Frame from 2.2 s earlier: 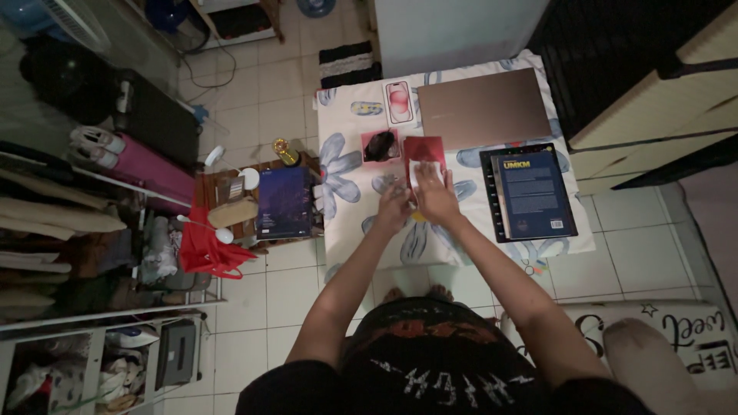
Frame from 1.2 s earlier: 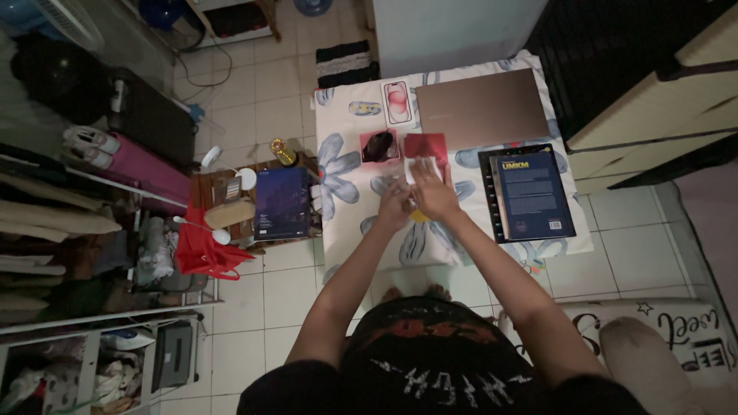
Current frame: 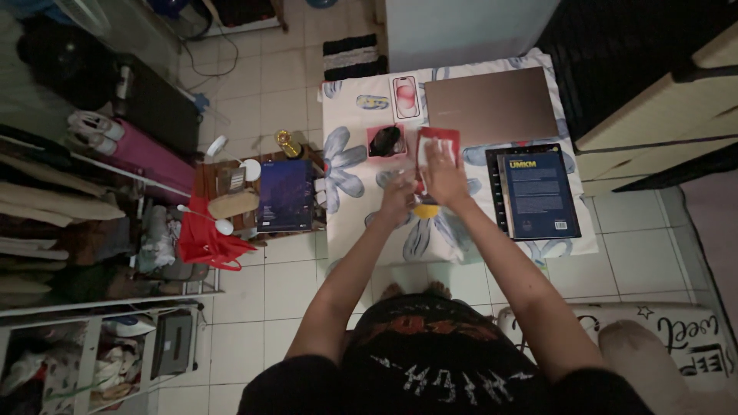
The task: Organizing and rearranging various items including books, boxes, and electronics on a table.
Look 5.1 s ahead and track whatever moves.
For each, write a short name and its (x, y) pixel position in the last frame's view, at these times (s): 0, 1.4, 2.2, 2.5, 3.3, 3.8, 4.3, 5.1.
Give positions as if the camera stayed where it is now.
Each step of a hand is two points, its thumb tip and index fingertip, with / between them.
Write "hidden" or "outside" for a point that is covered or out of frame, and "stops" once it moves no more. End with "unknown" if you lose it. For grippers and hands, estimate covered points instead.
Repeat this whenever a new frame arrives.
small red book: (437, 164) (435, 162) (440, 161) (436, 157) (437, 158) (431, 150) (440, 151) (499, 168)
white wiping tissue: (434, 152) (445, 156) (447, 141) (445, 160) (447, 144) (443, 163) (460, 151) (524, 170)
left hand: (422, 176)/(417, 170) (425, 174)/(421, 163) (423, 179)/(419, 168) (418, 173)/(414, 164) (422, 173)/(417, 166) (418, 169)/(412, 158) (420, 160)/(416, 150) (483, 186)/(478, 176)
right hand: (421, 165)/(424, 142) (433, 169)/(440, 148) (434, 155)/(441, 132) (434, 175)/(439, 151) (436, 156)/(443, 135) (437, 177)/(443, 157) (454, 165)/(462, 146) (517, 183)/(528, 165)

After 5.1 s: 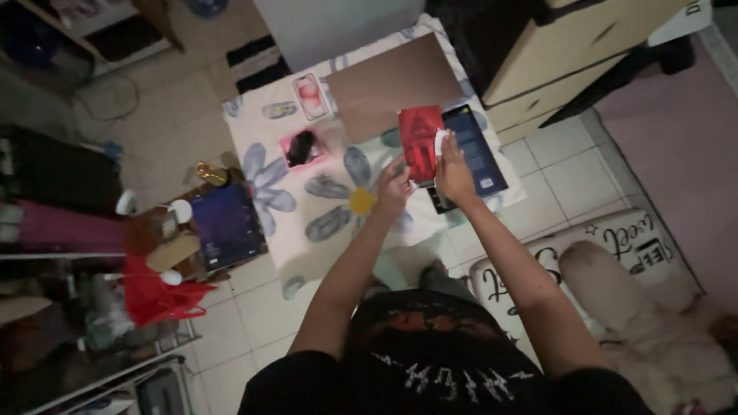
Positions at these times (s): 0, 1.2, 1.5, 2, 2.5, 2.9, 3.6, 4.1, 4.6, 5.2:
small red book: (422, 144) (452, 152) (452, 153) (453, 159) (459, 161) stops
white wiping tissue: (441, 142) (461, 148) (460, 151) (459, 144) (406, 157) (335, 184) (263, 206) (204, 230) (194, 229) (228, 235)
left hand: (410, 166)/(403, 157) (452, 168)/(443, 160) (449, 171)/(443, 163) (427, 174)/(417, 170) (349, 182)/(341, 178) (284, 212)/(275, 205) (214, 238)/(211, 232) (167, 248)/(159, 242) (163, 244)/(160, 238) (216, 255)/(210, 253)
right hand: (437, 157)/(444, 135) (463, 157)/(461, 145) (462, 162)/(456, 150) (462, 155)/(455, 143) (403, 165)/(399, 154) (333, 192)/(331, 179) (262, 212)/(259, 199) (206, 236)/(205, 223) (197, 238)/(195, 226) (228, 240)/(228, 229)

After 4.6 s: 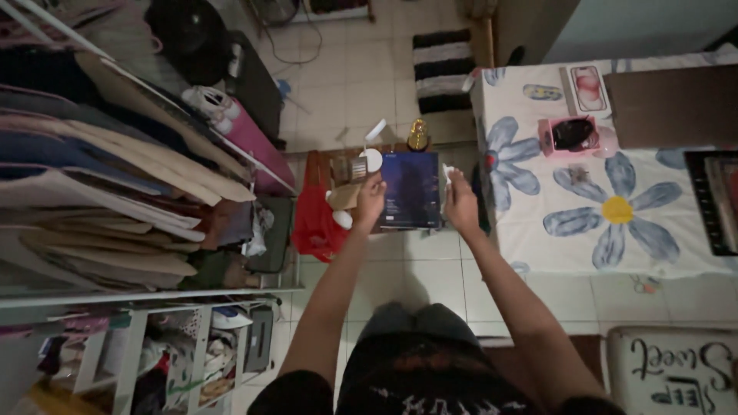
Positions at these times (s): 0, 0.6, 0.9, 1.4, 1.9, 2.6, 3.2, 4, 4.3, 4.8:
white wiping tissue: (447, 174) (440, 195) (446, 199) (445, 205) (460, 202) (482, 182) (512, 190) (594, 177) (641, 182) (661, 183)
large blue-purple book: (411, 189) (411, 189) (411, 189) (406, 188) (418, 204) (442, 179) (467, 184) (540, 175) (593, 183) (635, 202)
left hand: (385, 180)/(381, 173) (392, 211)/(384, 208) (392, 213)/(382, 211) (385, 207)/(382, 211) (395, 236)/(389, 230) (402, 227)/(394, 220) (419, 232)/(410, 209) (497, 207)/(483, 188) (551, 221)/(536, 199) (582, 231)/(570, 212)
right hand: (448, 184)/(447, 171) (440, 200)/(439, 189) (446, 208)/(445, 198) (445, 213)/(444, 202) (461, 210)/(458, 198) (480, 195)/(478, 180) (503, 210)/(511, 187) (587, 196)/(593, 174) (633, 199)/(638, 179) (631, 201)/(641, 172)

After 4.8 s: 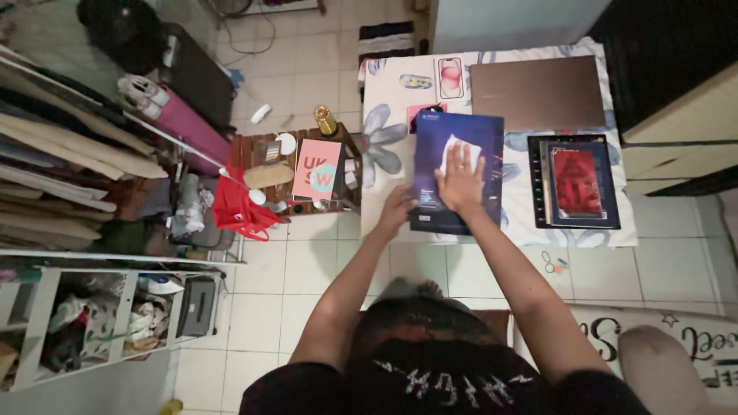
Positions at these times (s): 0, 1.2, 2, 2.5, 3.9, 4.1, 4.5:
white wiping tissue: (459, 156) (459, 153) (486, 160) (445, 141) (442, 159) (446, 173) (484, 164)
large blue-purple book: (457, 173) (470, 180) (463, 164) (462, 164) (464, 166) (459, 163) (457, 164)
right hand: (434, 170)/(448, 146) (442, 167)/(447, 144) (471, 173)/(478, 152) (431, 157)/(429, 135) (427, 176)/(427, 152) (431, 192)/(431, 167) (467, 178)/(475, 157)

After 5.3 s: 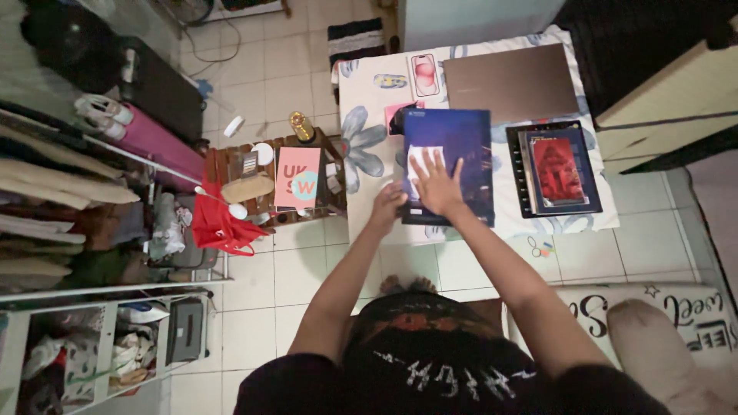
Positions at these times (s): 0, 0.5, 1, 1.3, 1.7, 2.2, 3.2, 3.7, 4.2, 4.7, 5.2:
white wiping tissue: (424, 163) (460, 165) (436, 142) (423, 167) (448, 168) (453, 135) (456, 159) (435, 136) (430, 169) (463, 139) (413, 158)
large blue-purple book: (447, 166) (442, 163) (447, 166) (443, 159) (441, 158) (450, 170) (444, 158) (452, 161) (444, 156) (446, 161) (435, 157)
left hand: (408, 192)/(403, 181) (405, 190)/(399, 178) (409, 193)/(405, 181) (405, 187)/(399, 175) (403, 183)/(398, 171) (412, 191)/(407, 177) (409, 181)/(403, 167) (412, 185)/(408, 171) (408, 180)/(403, 166) (409, 185)/(404, 172) (397, 182)/(392, 171)
right hand: (412, 178)/(408, 156) (444, 179)/(447, 158) (420, 157)/(421, 134) (411, 184)/(407, 161) (433, 186)/(434, 162) (435, 148)/(442, 125) (439, 173)/(443, 150) (417, 150)/(421, 128) (415, 188)/(416, 163) (446, 150)/(454, 129) (401, 176)/(398, 152)

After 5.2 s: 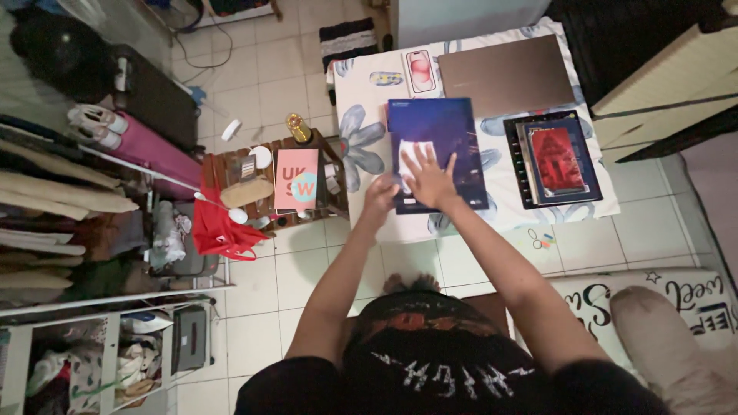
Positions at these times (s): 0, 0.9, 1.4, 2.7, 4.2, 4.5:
white wiping tissue: (415, 158) (446, 141) (456, 175) (492, 171) (487, 174) (471, 172)
large blue-purple book: (436, 156) (452, 169) (449, 175) (470, 181) (485, 185) (485, 185)
left hand: (399, 183)/(394, 172) (416, 194)/(410, 179) (414, 200)/(409, 187) (441, 208)/(434, 197) (441, 214)/(430, 200) (408, 210)/(393, 192)
right hand: (404, 176)/(400, 153) (430, 155)/(434, 131) (443, 194)/(442, 169) (480, 180)/(489, 162) (487, 190)/(487, 163) (477, 194)/(469, 162)

